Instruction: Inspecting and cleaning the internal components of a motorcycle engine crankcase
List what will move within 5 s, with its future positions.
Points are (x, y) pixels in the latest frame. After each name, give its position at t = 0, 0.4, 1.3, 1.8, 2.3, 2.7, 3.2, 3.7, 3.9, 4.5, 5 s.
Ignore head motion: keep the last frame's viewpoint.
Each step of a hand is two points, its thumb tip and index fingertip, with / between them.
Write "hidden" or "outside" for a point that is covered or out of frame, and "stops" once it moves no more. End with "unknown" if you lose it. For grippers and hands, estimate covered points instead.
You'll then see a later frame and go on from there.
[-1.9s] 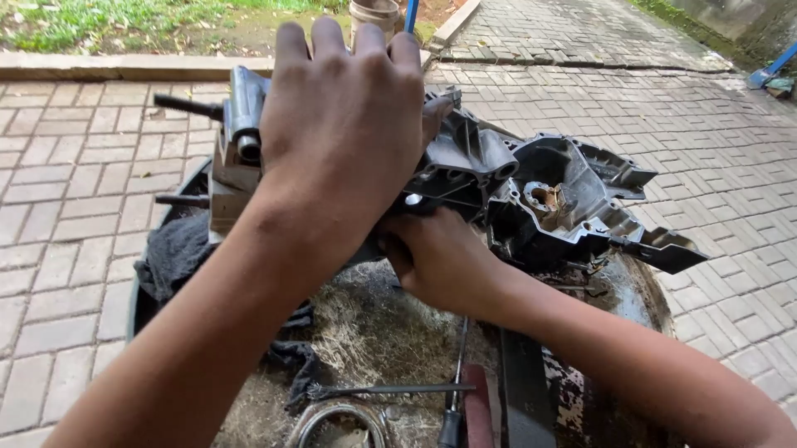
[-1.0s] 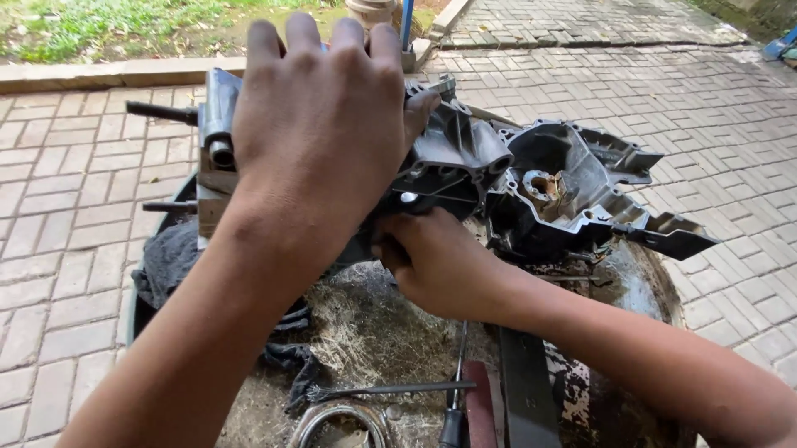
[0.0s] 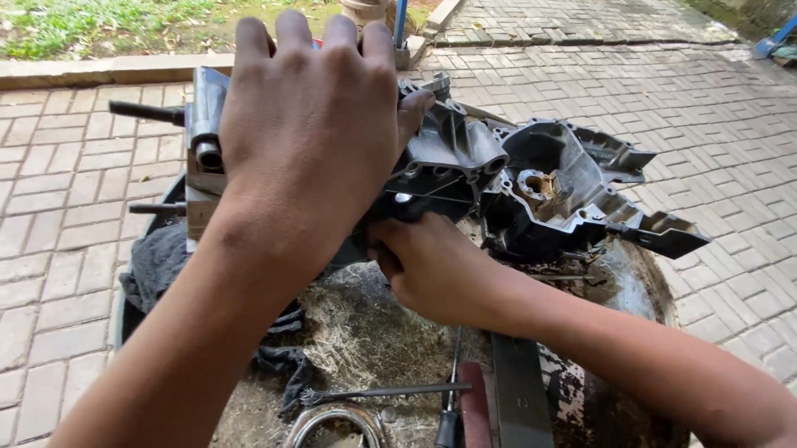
small dark cleaning rag: (407, 213) (406, 206) (410, 210) (407, 213) (416, 198) (414, 199) (413, 199) (411, 273) (429, 245) (418, 201) (418, 202)
left hand: (424, 94)/(363, 36) (423, 95)/(363, 40) (426, 93)/(363, 36) (422, 92)/(362, 44) (426, 91)/(356, 54) stops
right hand: (378, 252)/(378, 261) (374, 239)/(369, 237) (377, 252)/(374, 260) (383, 259)/(374, 264) (384, 245)/(381, 256) (408, 229)/(407, 222) (396, 236)/(383, 241) (399, 282)/(386, 288) (413, 246)/(399, 251) (393, 248)/(387, 250) (392, 249)/(387, 258)

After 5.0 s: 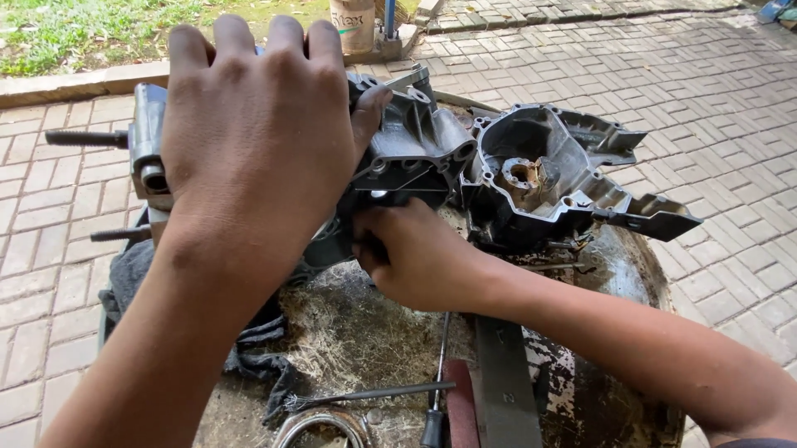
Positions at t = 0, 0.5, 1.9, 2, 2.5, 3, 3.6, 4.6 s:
left hand: (390, 90)/(304, 53) (390, 86)/(305, 47) (384, 91)/(309, 44) (387, 86)/(308, 48) (391, 86)/(310, 34) (393, 87)/(309, 46) (392, 92)/(312, 45) (384, 92)/(311, 28)
right hand: (366, 252)/(362, 261) (360, 250)/(367, 265) (353, 240)/(350, 243) (362, 255)/(361, 267) (360, 259)/(358, 264) (363, 260)/(353, 263) (350, 241)/(353, 244) (349, 246)/(350, 254)

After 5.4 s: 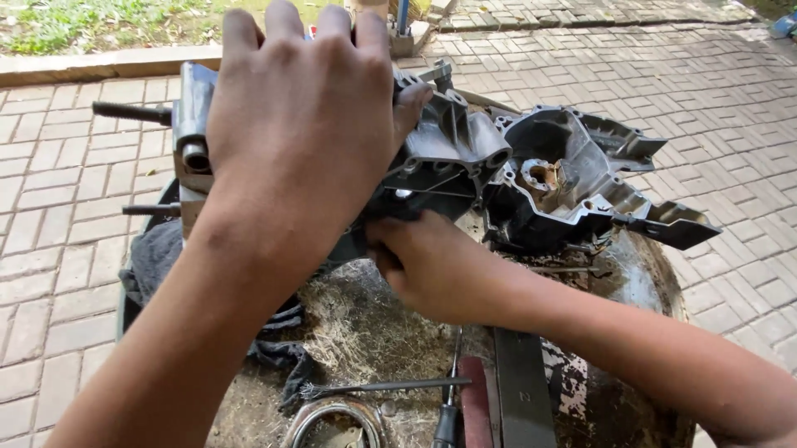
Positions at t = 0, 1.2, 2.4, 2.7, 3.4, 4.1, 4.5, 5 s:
small dark cleaning rag: (405, 213) (420, 199) (412, 209) (411, 206) (415, 215) (411, 195) (407, 221) (407, 221)
left hand: (427, 86)/(356, 31) (424, 78)/(354, 13) (423, 86)/(352, 56) (425, 86)/(352, 58) (409, 75)/(345, 64) (405, 84)/(345, 46) stops
right hand: (379, 256)/(382, 265) (392, 231)/(390, 236) (408, 244)/(384, 248) (387, 237)/(387, 235) (403, 248)/(396, 241) (396, 227)/(398, 234) (407, 258)/(365, 225) (405, 253)/(371, 223)

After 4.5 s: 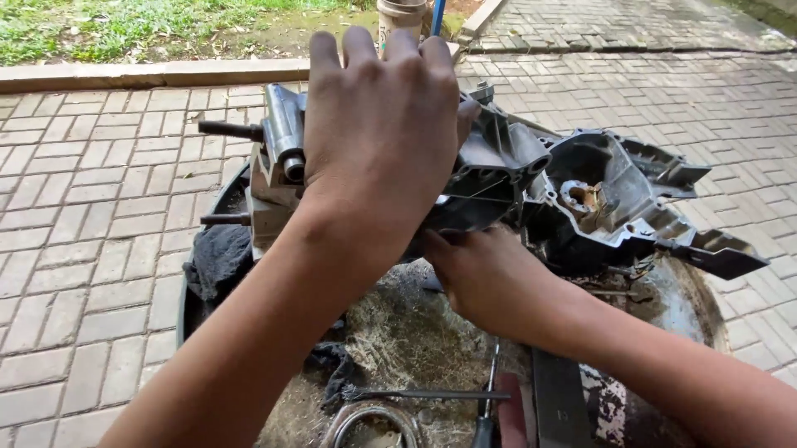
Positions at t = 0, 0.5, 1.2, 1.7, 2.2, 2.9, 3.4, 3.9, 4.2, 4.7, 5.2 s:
small dark cleaning rag: (452, 234) (451, 234) (452, 229) (450, 226) (447, 226) (451, 223) (438, 257) (455, 211) (457, 217) (445, 232) (446, 228)
left hand: (476, 104)/(418, 62) (475, 106)/(419, 67) (475, 107)/(418, 66) (477, 106)/(419, 67) (476, 108)/(418, 70) (478, 106)/(413, 71) (475, 102)/(414, 39) (471, 104)/(414, 64) stops
right hand: (450, 270)/(411, 236) (447, 265)/(416, 234) (419, 279)/(438, 242) (446, 257)/(431, 247) (448, 256)/(425, 244) (427, 251)/(421, 247) (425, 256)/(405, 261) (421, 244)/(431, 257) (421, 246)/(421, 256) (417, 266)/(419, 261) (419, 259)/(415, 254)

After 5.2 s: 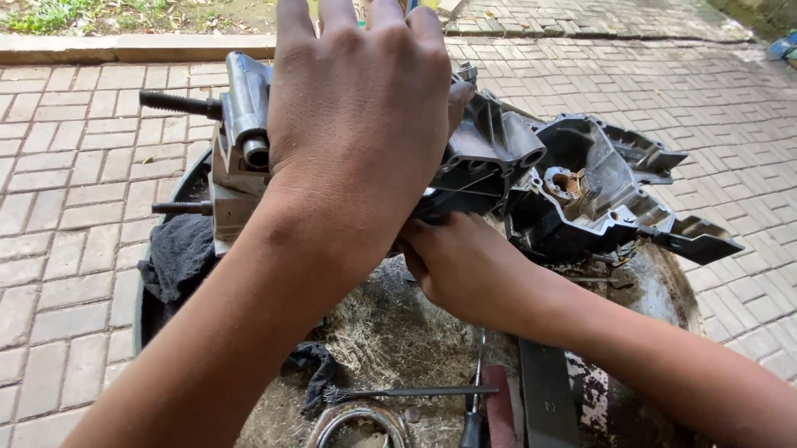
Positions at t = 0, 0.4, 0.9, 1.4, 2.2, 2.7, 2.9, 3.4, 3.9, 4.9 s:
small dark cleaning rag: (435, 217) (432, 211) (431, 212) (434, 207) (469, 200) (457, 198) (460, 199) (459, 203) (448, 194) (441, 197)
left hand: (468, 76)/(399, 36) (469, 74)/(396, 29) (467, 76)/(399, 26) (468, 75)/(401, 10) (467, 82)/(404, 43) (473, 85)/(407, 43) (471, 85)/(407, 43) (471, 83)/(403, 27) (465, 82)/(402, 28) (465, 82)/(400, 36)
right hand: (407, 249)/(403, 245) (404, 241)/(410, 243) (413, 249)/(403, 248) (413, 251)/(395, 242) (446, 242)/(426, 244) (438, 241)/(443, 229) (441, 239)/(429, 223) (433, 242)/(420, 246) (415, 232)/(409, 233) (406, 236)/(409, 239)

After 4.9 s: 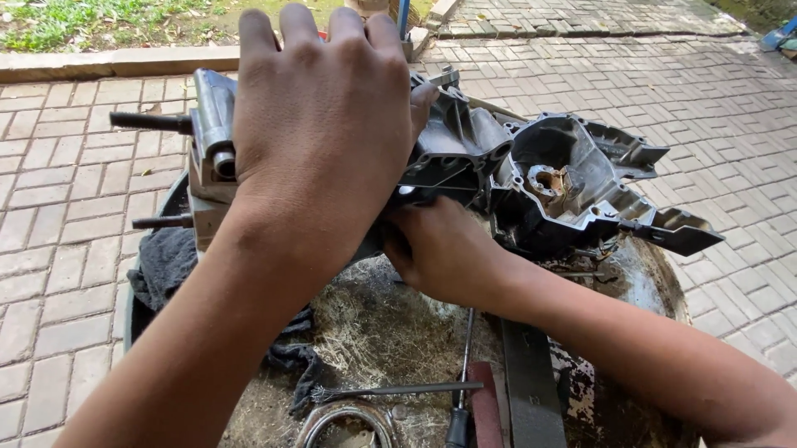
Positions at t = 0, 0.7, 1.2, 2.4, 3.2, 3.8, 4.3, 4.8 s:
small dark cleaning rag: (420, 199) (418, 209) (419, 202) (419, 201) (411, 212) (405, 224) (405, 230) (397, 232)
left hand: (433, 89)/(367, 47) (425, 80)/(362, 32) (440, 85)/(366, 45) (444, 89)/(366, 45) (444, 88)/(367, 40) (445, 87)/(368, 45) (444, 84)/(365, 36) (442, 85)/(366, 37)
right hand: (387, 238)/(391, 241) (394, 250)/(381, 246) (393, 240)/(391, 232) (404, 244)/(393, 240) (397, 257)/(395, 267) (421, 264)/(375, 251) (427, 261)/(392, 264) (416, 261)/(384, 258)

